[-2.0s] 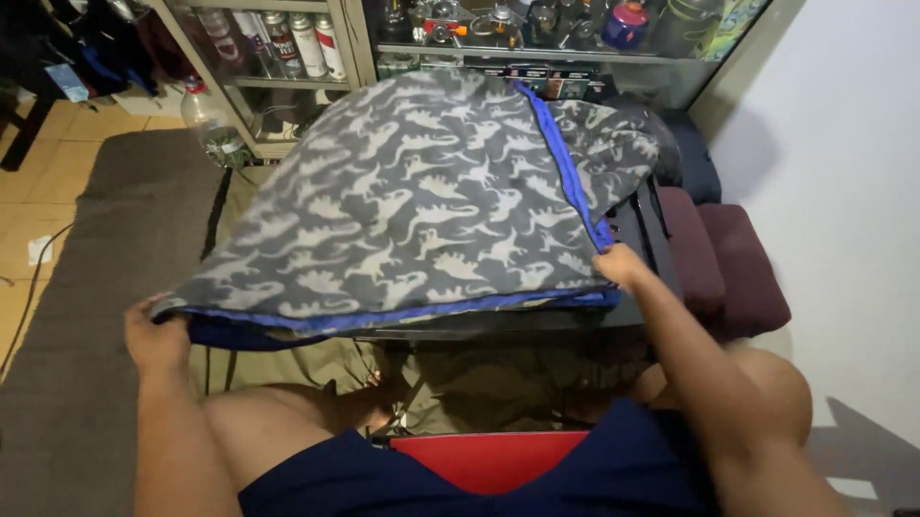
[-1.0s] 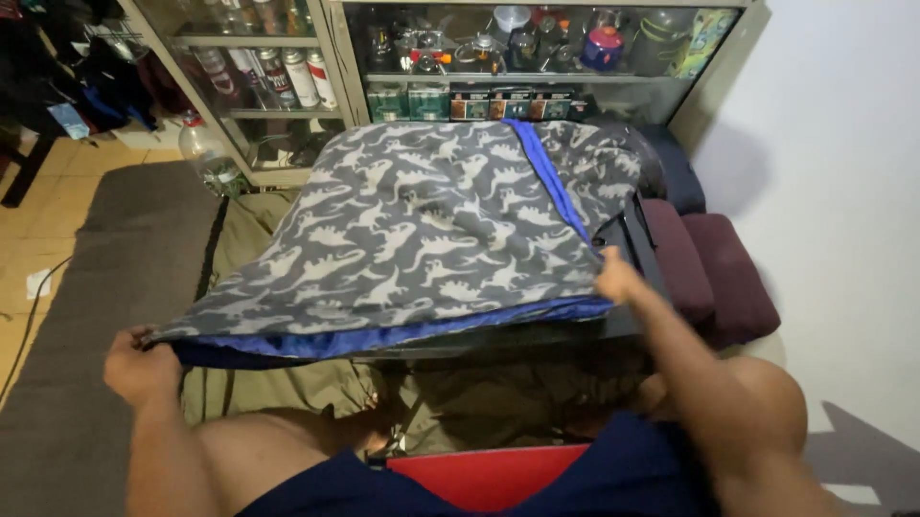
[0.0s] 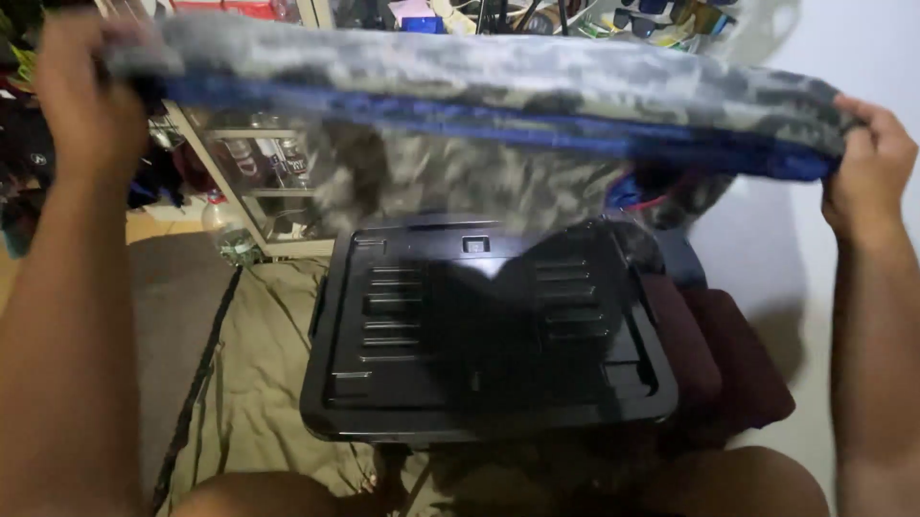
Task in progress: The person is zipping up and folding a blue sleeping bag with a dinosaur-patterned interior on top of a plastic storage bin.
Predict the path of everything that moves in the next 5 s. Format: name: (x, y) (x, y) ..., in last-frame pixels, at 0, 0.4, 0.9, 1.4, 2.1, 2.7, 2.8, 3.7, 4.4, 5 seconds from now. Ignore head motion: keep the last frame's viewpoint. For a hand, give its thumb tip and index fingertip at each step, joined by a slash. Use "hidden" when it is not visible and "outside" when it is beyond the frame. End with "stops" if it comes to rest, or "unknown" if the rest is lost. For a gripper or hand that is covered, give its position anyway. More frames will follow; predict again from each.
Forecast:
dinosaur-patterned sleeping bag: (482, 122) (475, 257) (480, 308) (479, 306) (499, 303) (506, 204) (507, 234) (503, 289) (502, 292) (491, 300)
left hand: (113, 94)/(145, 38) (225, 353)/(256, 319) (231, 405)/(235, 383) (239, 427)/(242, 403) (250, 397)/(257, 392) (246, 281)/(253, 254) (271, 332)/(279, 313) (335, 408)/(340, 379) (304, 403)/(310, 376) (469, 369)/(462, 348)
right hand: (847, 133)/(836, 101) (754, 336)/(754, 315) (624, 378)/(666, 353) (661, 354)/(679, 367) (719, 359)/(711, 350) (781, 229)/(770, 220) (745, 280)/(736, 268) (701, 324)/(707, 310) (701, 342)/(717, 348) (554, 365)/(554, 347)

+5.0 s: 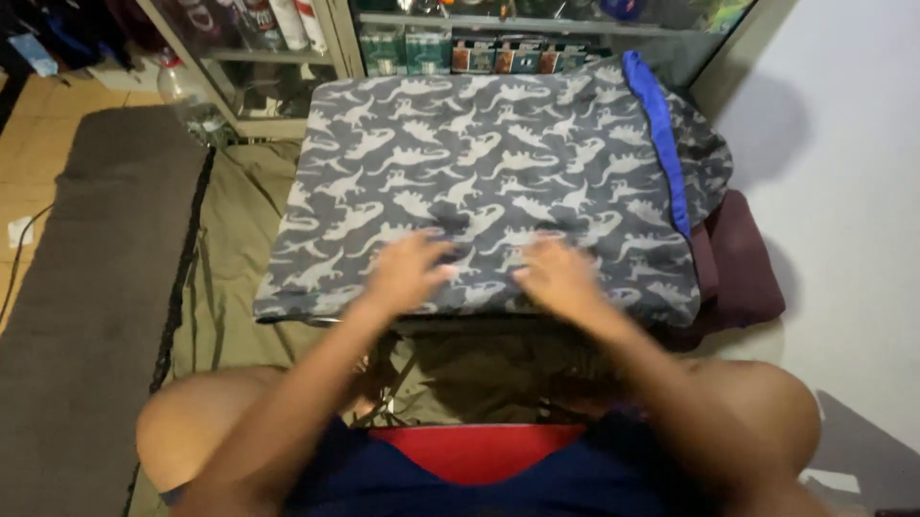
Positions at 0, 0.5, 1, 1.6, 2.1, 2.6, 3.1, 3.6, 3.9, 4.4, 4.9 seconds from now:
dinosaur-patterned sleeping bag: (482, 194) (497, 190) (501, 192) (492, 193) (499, 190) (494, 193) (504, 198) (505, 192) (507, 194) (497, 221) (500, 213)
left hand: (453, 268)/(447, 246) (329, 244)/(292, 226) (302, 262)/(266, 270) (434, 303)/(453, 283) (381, 270)/(393, 251) (326, 297)/(337, 273) (240, 309)/(274, 297) (285, 205)/(281, 221) (291, 215)/(272, 223) (272, 224)/(252, 236) (286, 213)/(293, 222)
right hand: (545, 268)/(547, 250) (679, 243)/(704, 242) (702, 254)/(721, 249) (523, 310)/(510, 276) (525, 302)/(527, 267) (661, 263)/(658, 261) (740, 317)/(701, 312) (681, 223)/(701, 209) (692, 222)/(703, 221) (675, 236)/(678, 232) (656, 229)/(673, 214)

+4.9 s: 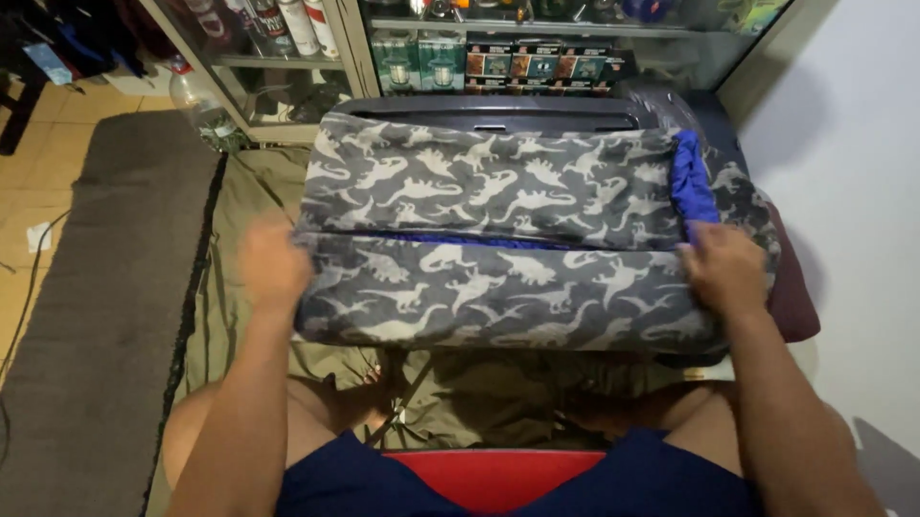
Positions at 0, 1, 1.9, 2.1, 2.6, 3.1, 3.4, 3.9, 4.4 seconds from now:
dinosaur-patterned sleeping bag: (517, 237) (516, 234) (497, 217) (495, 245) (509, 263) (513, 258) (504, 260) (510, 253) (515, 265)
left hand: (296, 238)/(303, 248) (371, 177)/(378, 150) (281, 139)/(292, 125) (260, 201)/(282, 190) (334, 277)/(360, 219) (318, 237)/(337, 224) (365, 256)/(362, 227) (457, 212)/(472, 208) (428, 273)/(419, 243)
right hand: (682, 252)/(701, 235) (620, 211)/(618, 183) (696, 123)/(690, 119) (722, 205)/(703, 181) (648, 288)/(644, 231) (662, 258)/(660, 247) (630, 278)/(639, 253) (571, 222)/(557, 209) (583, 285)/(581, 260)

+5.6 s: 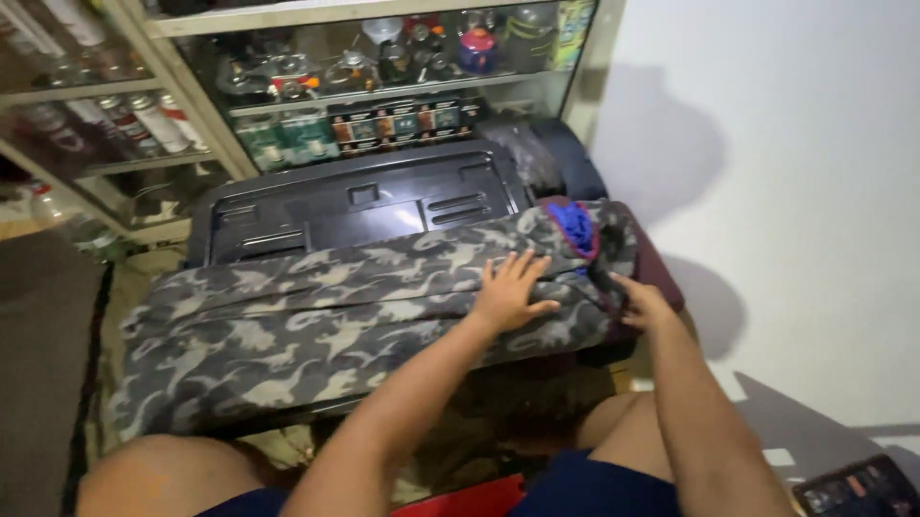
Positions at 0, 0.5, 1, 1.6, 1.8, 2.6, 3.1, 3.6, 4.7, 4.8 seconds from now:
dinosaur-patterned sleeping bag: (381, 313) (386, 319) (368, 320) (367, 329) (365, 324) (386, 321) (410, 314) (384, 317) (304, 337) (309, 336)
left hand: (553, 305)/(544, 259) (571, 298)/(567, 274) (511, 248)/(515, 237) (497, 295)/(498, 267) (512, 313)/(512, 287) (528, 304)/(522, 274) (463, 299)/(457, 260) (330, 338)/(319, 305) (213, 350)/(220, 354) (213, 355)/(213, 358)
right hand: (606, 275)/(625, 292) (669, 249)/(659, 245) (608, 285)/(604, 270) (509, 293)/(507, 265) (565, 258)/(572, 243) (589, 251)/(596, 302) (615, 243)/(638, 248) (476, 229)/(515, 203) (248, 362)/(238, 330) (256, 358)/(254, 330)

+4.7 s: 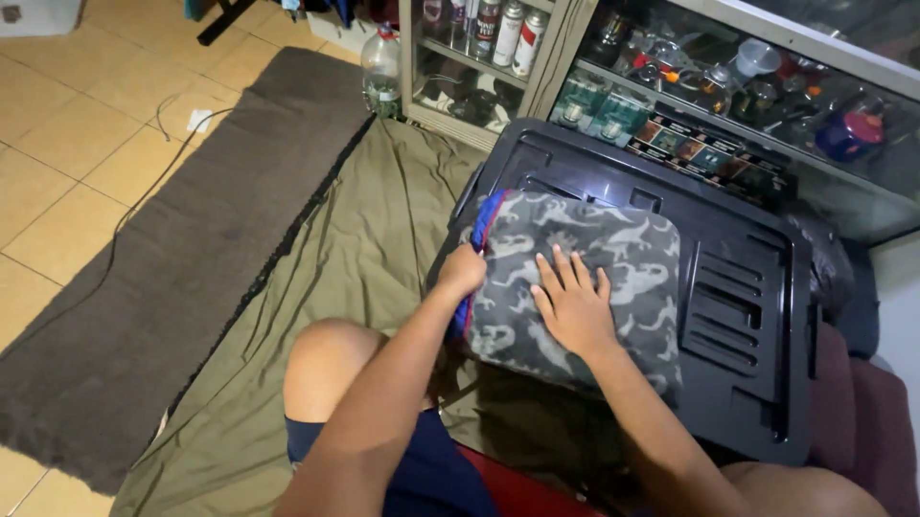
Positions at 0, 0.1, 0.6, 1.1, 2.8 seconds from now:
dinosaur-patterned sleeping bag: (572, 294) (576, 297) (581, 297) (583, 304) (441, 214)
left hand: (483, 250)/(477, 255) (482, 255)/(472, 254) (503, 239)/(469, 254) (526, 251)/(477, 235) (428, 286)/(437, 274)
right hand: (538, 289)/(542, 257) (543, 289)/(548, 264) (642, 290)/(664, 271) (661, 298)/(670, 306) (511, 358)/(529, 314)

